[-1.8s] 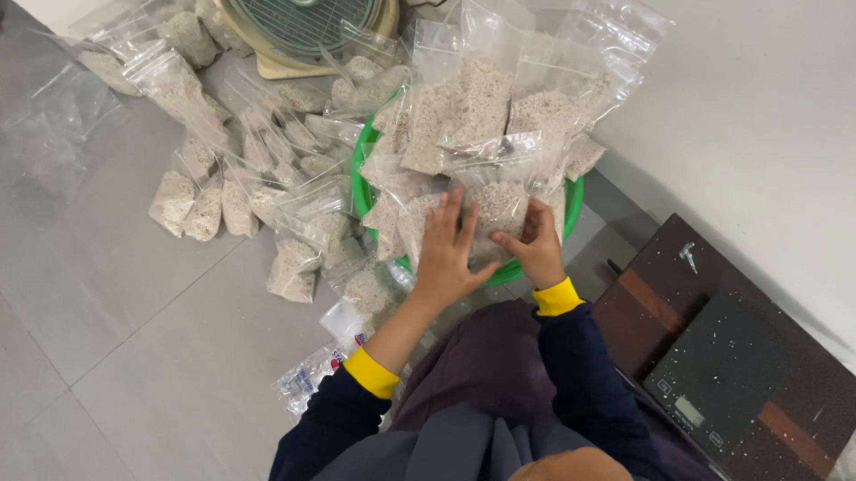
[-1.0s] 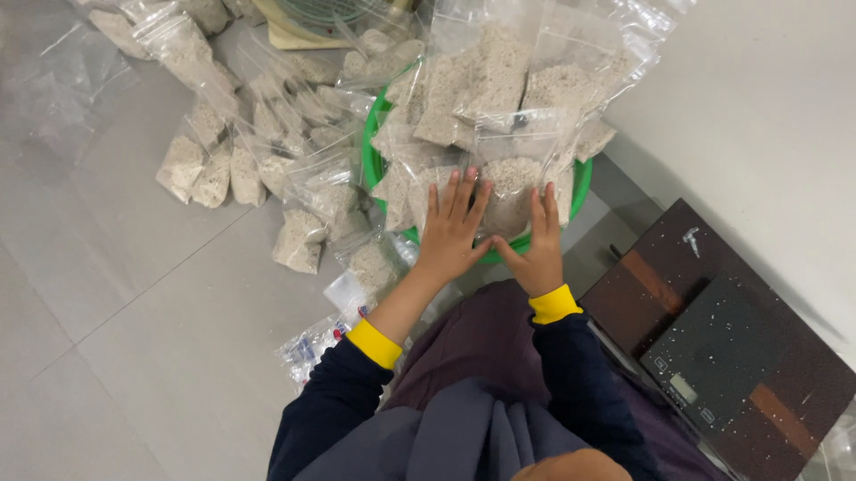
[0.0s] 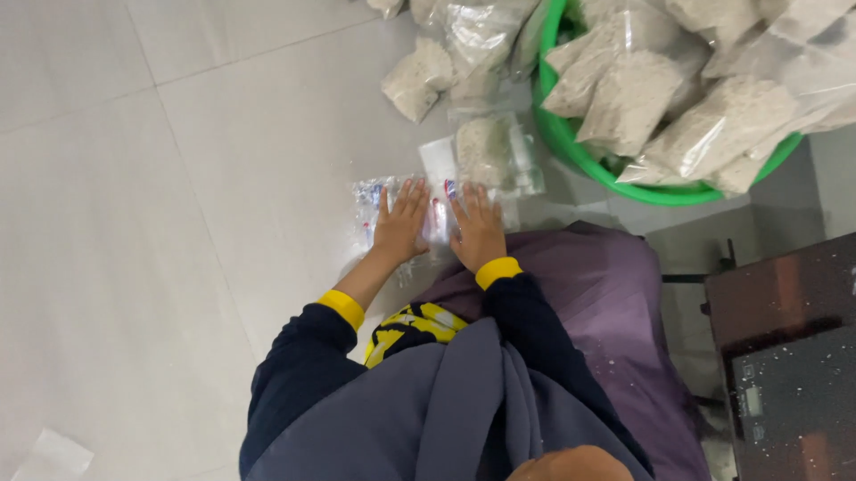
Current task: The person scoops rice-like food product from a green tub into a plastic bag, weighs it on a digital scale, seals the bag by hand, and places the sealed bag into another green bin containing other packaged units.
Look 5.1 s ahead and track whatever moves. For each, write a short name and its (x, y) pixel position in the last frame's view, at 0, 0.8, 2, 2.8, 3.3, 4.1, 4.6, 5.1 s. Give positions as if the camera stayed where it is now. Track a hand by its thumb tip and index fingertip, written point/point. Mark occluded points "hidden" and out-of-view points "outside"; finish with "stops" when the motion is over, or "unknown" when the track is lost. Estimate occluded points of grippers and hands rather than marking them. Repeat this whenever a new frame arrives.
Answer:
clear plastic zip pouch: hidden (465, 218) (484, 232) (653, 343) outside outside outside outside
left hand: (427, 249)/(428, 192) (410, 267)/(411, 203) (485, 268)/(468, 194) (603, 303)/(618, 279) (740, 432)/(785, 411) outside outside/(805, 471) outside
right hand: (455, 235)/(451, 197) (459, 235)/(480, 201) (482, 236)/(481, 219) (705, 385)/(718, 361) outside outside outside/(801, 479) outside

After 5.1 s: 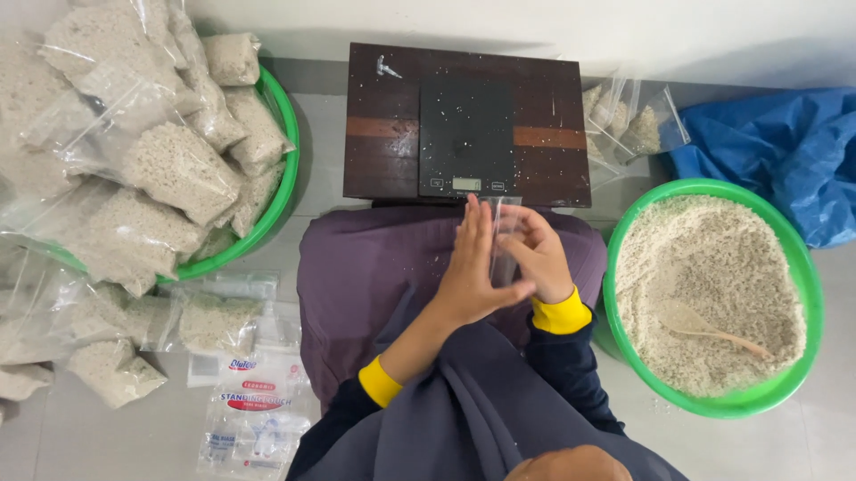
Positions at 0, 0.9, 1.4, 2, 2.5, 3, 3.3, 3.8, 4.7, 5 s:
clear plastic zip pouch: (503, 240) (488, 245) (497, 269) (481, 252) (467, 219) (440, 215) (436, 222) (447, 230) (449, 239) (445, 229)
left hand: (535, 295)/(485, 203) (513, 290)/(483, 204) (518, 314)/(504, 221) (496, 280)/(476, 212) (500, 242)/(449, 173) (461, 242)/(417, 148) (457, 256)/(412, 157) (469, 273)/(434, 173) (466, 271)/(440, 186) (466, 246)/(436, 170)
right hand: (499, 241)/(502, 205) (477, 249)/(483, 222) (494, 245)/(493, 241) (489, 249)/(485, 229) (536, 218)/(495, 205) (483, 226)/(480, 216) (486, 230)/(488, 213) (488, 230)/(485, 219) (482, 234)/(478, 241) (470, 238)/(468, 240)

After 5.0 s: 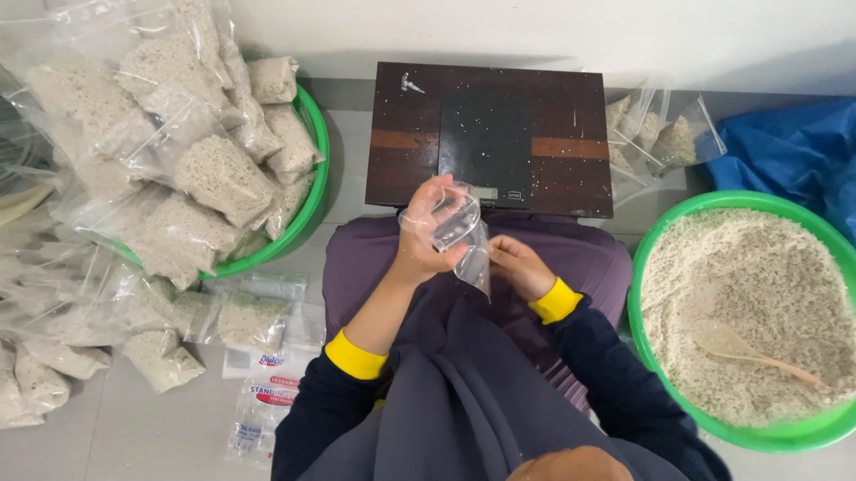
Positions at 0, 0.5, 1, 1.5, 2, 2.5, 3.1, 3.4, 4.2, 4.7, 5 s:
clear plastic zip pouch: (459, 237) (478, 221) (480, 225) (505, 240) (541, 250) (751, 293) (736, 299) (719, 299) (742, 299) (762, 302) (760, 306)
cream-colored rice spoon: (753, 354) (753, 354) (753, 354) (753, 354) (753, 354) (753, 354) (734, 337) (758, 348) (694, 347) outside (833, 339)
left hand: (474, 251)/(447, 179) (498, 251)/(472, 175) (506, 270)/(469, 176) (531, 276)/(507, 201) (555, 271)/(539, 216) (744, 330)/(775, 265) (742, 331)/(755, 271) (722, 329)/(736, 270) (738, 331)/(760, 265) (755, 334)/(800, 270) (752, 340)/(799, 273)
right hand: (486, 246)/(485, 249) (463, 294)/(474, 192) (490, 299)/(500, 199) (501, 247)/(500, 235) (550, 250)/(554, 222) (845, 328)/(825, 311) (758, 353)/(763, 347) (780, 359)/(777, 367) (710, 356)/(704, 357) outside outside/(854, 358)

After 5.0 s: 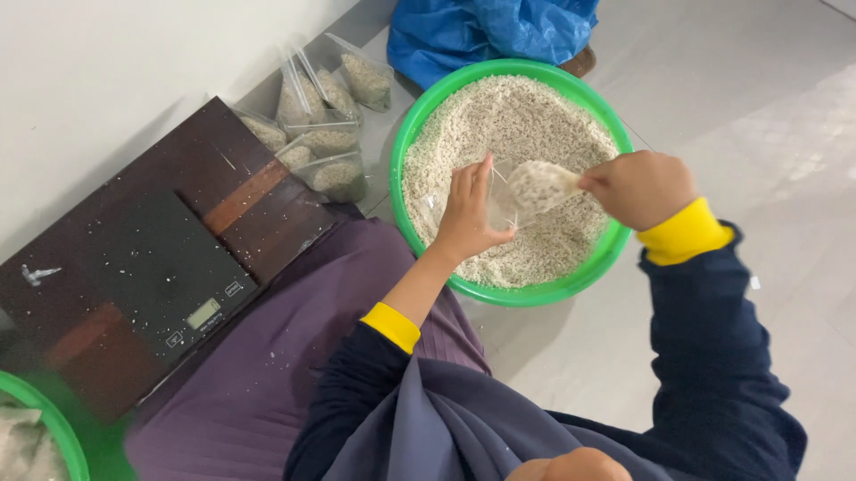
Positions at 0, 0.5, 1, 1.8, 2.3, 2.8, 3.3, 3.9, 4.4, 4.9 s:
clear plastic zip pouch: (495, 200) (481, 202) (461, 196) (449, 183) (427, 174) (432, 174) (425, 181) (414, 188) (432, 201) (459, 217)
cream-colored rice spoon: (555, 186) (528, 176) (535, 254) (485, 261) (503, 240) (448, 233) (485, 208) (486, 189) (487, 173) (564, 106)
left hand: (516, 228)/(492, 156) (495, 223)/(469, 157) (485, 222)/(446, 153) (483, 208)/(427, 139) (464, 197)/(396, 129) (464, 194)/(403, 127) (456, 204)/(395, 134) (454, 215)/(379, 144) (466, 223)/(406, 155) (487, 246)/(442, 175)
right hand: (584, 181)/(582, 182) (565, 183)/(569, 188) (565, 247)/(556, 244) (498, 256)/(501, 264) (538, 241)/(531, 247) (463, 236)/(453, 243) (506, 223)/(498, 230) (447, 187)/(447, 196) (489, 196)/(486, 194) (580, 131)/(582, 114)

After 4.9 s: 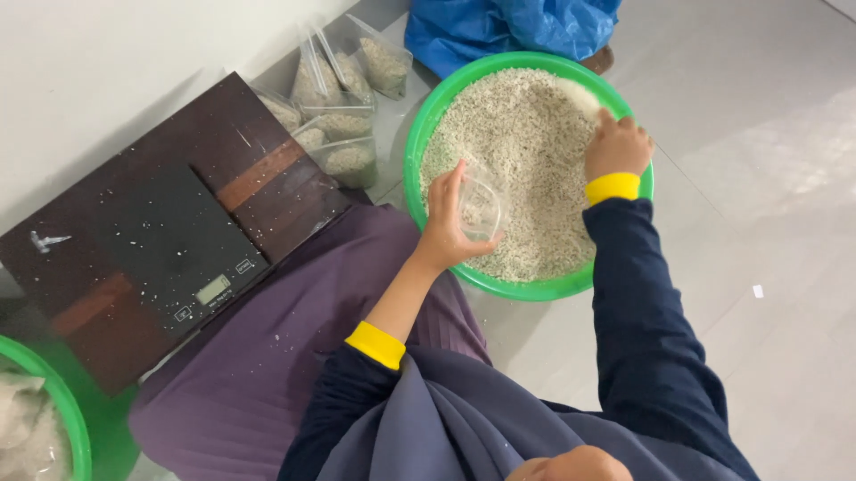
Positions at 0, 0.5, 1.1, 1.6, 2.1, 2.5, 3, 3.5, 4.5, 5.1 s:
cream-colored rice spoon: (586, 104) (557, 113) (554, 95) (512, 100) (502, 157) (489, 112) (555, 133) (603, 109) (631, 163) (590, 220)
left hand: (504, 238)/(465, 164) (499, 237)/(460, 165) (497, 241)/(452, 171) (499, 256)/(456, 173) (500, 259)/(451, 175) (499, 261)/(457, 177) (496, 261)/(465, 178) stops
right hand: (600, 129)/(603, 113) (571, 136)/(571, 123) (574, 121)/(569, 101) (537, 107)/(521, 100) (538, 158)/(519, 150) (518, 124)/(512, 121) (582, 155)/(576, 146) (631, 132)/(622, 111) (650, 191)/(651, 172) (594, 248)/(600, 242)

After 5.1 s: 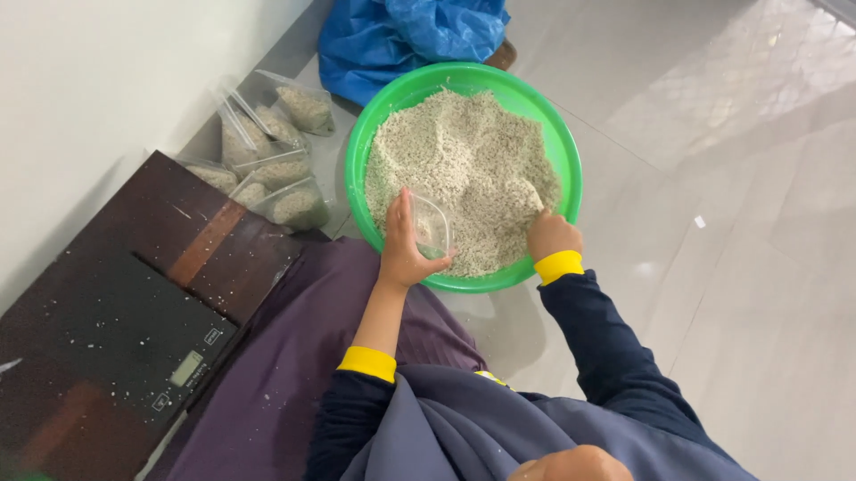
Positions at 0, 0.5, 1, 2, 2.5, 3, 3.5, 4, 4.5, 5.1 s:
clear plastic zip pouch: (428, 227) (428, 225) (430, 225) (430, 226) (443, 222) (459, 211) (463, 209) (448, 205) (438, 184) (422, 191)
cream-colored rice spoon: (534, 200) (557, 167) (542, 214) (497, 194) (510, 191) (523, 186) (481, 201) (492, 184) (532, 197) (498, 186)
left hand: (455, 257)/(404, 188) (453, 254)/(403, 188) (456, 253)/(406, 188) (457, 257)/(402, 190) (467, 258)/(417, 184) (469, 237)/(445, 181) (473, 234)/(449, 180) (459, 224)/(434, 185) (456, 204)/(416, 161) (442, 212)/(399, 162)
right hand: (543, 225)/(549, 218) (576, 195)/(575, 176) (548, 237)/(549, 241) (509, 209)/(505, 202) (528, 203)/(528, 198) (547, 188)/(540, 180) (496, 208)/(507, 213) (531, 203)/(527, 193) (554, 208)/(550, 201) (516, 201)/(515, 195)

